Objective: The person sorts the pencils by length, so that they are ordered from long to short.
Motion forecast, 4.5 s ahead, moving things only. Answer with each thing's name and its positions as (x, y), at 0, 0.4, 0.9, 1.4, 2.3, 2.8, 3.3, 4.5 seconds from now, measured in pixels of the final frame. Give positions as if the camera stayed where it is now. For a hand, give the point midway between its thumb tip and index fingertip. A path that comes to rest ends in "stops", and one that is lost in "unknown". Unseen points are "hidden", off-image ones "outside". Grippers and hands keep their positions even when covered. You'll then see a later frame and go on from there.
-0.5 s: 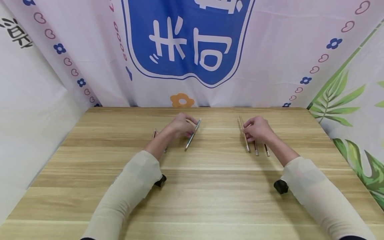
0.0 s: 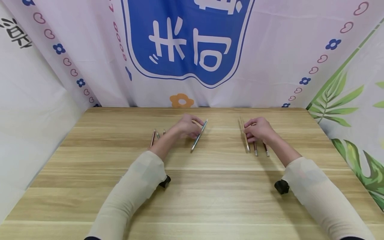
long teal pencil: (200, 135) (204, 136) (207, 137) (213, 137) (220, 137) (224, 137) (229, 137) (235, 135)
left hand: (198, 129) (202, 130) (206, 132) (210, 132) (217, 132) (221, 132) (224, 131) (230, 130)

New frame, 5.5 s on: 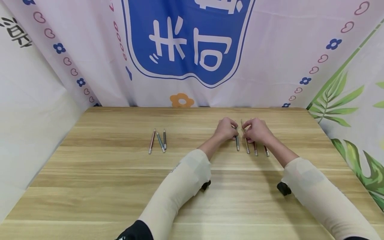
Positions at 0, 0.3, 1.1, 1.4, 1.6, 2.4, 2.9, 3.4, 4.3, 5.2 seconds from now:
left hand: (232, 130) (233, 130) (227, 129) (221, 128) (214, 127) (188, 126) (171, 124) (152, 123) (137, 128) (135, 129)
right hand: (238, 132) (237, 132) (237, 131) (234, 128) (229, 128) (203, 132) (189, 132) (179, 133) (153, 135) (146, 138)

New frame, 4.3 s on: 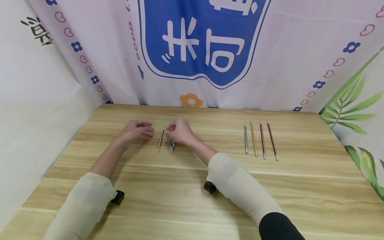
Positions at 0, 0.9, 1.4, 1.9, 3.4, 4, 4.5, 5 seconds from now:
short red pencil: (161, 140) (159, 140) (160, 138) (162, 137) (174, 132) (186, 132) (201, 131) (216, 130)
left hand: (147, 126) (145, 127) (144, 127) (143, 127) (158, 125) (162, 125) (161, 133) (161, 133)
right hand: (162, 133) (155, 136) (154, 137) (150, 138) (167, 127) (179, 127) (194, 124) (209, 124)

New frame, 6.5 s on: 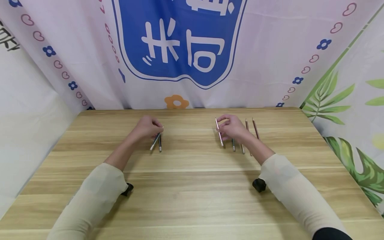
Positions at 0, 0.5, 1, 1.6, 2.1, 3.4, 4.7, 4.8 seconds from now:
short red pencil: (219, 132) (225, 133) (227, 134) (228, 135) stops
short blue pencil: (156, 139) (168, 138) (180, 137) (190, 136) (194, 136) (204, 136) (215, 136) (215, 136)
left hand: (157, 130) (167, 129) (178, 128) (187, 127) (191, 127) (202, 128) (211, 128) (211, 128)
right hand: (212, 125) (217, 127) (219, 128) (220, 129) (219, 132) (217, 134) stops

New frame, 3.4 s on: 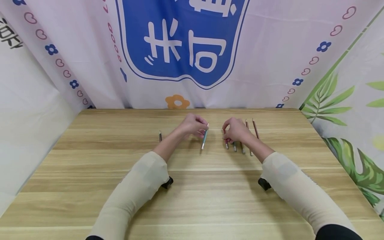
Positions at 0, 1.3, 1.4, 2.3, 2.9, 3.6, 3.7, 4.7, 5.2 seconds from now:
short blue pencil: (205, 136) (215, 136) (216, 136) stops
left hand: (203, 128) (211, 128) (212, 128) (212, 129) (213, 130) (208, 131) (207, 130) (185, 126) (174, 125)
right hand: (217, 134) (217, 134) (217, 134) (217, 134) (217, 134) (217, 135) (217, 135) (211, 129) (200, 131)

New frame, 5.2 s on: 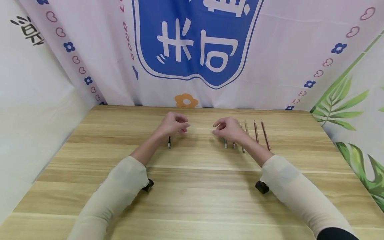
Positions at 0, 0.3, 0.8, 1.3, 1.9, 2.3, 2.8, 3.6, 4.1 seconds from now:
short black pencil: (169, 139) (169, 139) (169, 139) (169, 139) (169, 139) (168, 139) (171, 137) (183, 136) (188, 136)
left hand: (183, 124) (178, 123) (169, 125) (162, 126) (163, 132) (165, 132) (168, 131) (180, 129) (185, 129)
right hand: (208, 130) (204, 131) (197, 131) (186, 132) (180, 131) (179, 131) (183, 131) (188, 130) (191, 131)

